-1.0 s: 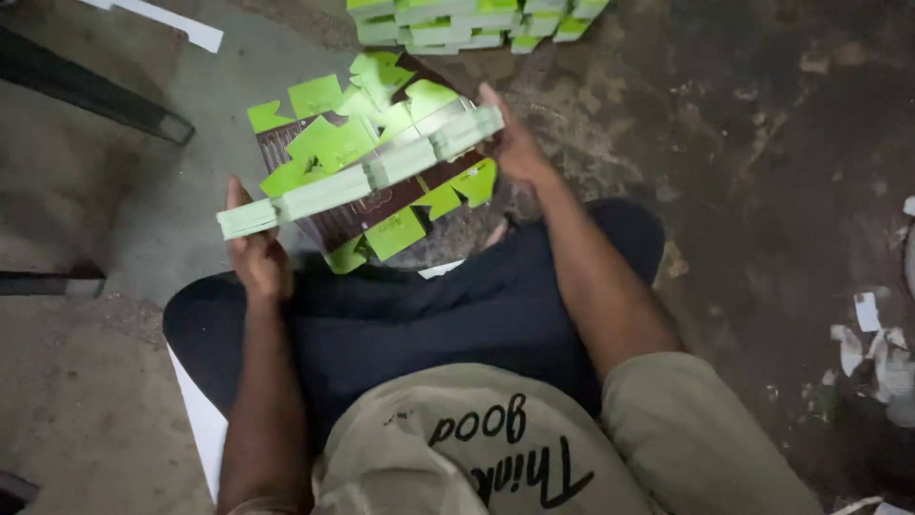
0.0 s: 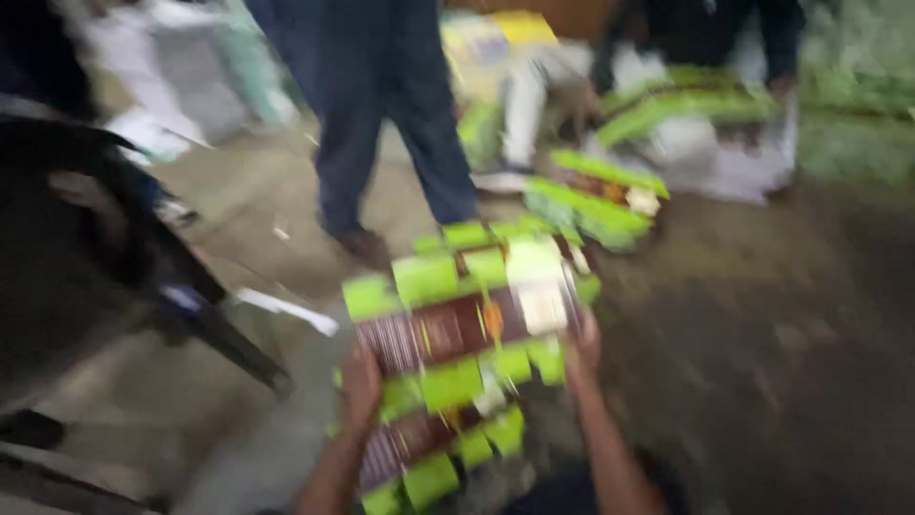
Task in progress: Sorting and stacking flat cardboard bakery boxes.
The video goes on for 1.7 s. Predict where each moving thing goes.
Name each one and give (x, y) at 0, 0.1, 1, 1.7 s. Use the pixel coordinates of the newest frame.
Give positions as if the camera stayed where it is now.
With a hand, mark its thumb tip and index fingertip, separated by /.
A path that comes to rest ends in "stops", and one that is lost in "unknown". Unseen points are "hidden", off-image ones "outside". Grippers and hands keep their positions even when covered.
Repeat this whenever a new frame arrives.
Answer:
stack of flat green and brown boxes: (465, 323) (458, 295) (472, 291) (517, 234)
flat green and brown box: (422, 436) (422, 436) (422, 436) (420, 388)
left hand: (367, 347)/(373, 349) (372, 314)/(373, 315) (376, 301)/(375, 295) (363, 438)/(359, 438)
right hand: (564, 318)/(575, 299) (570, 286)/(584, 267) (569, 280)/(569, 284) (501, 380)/(507, 372)

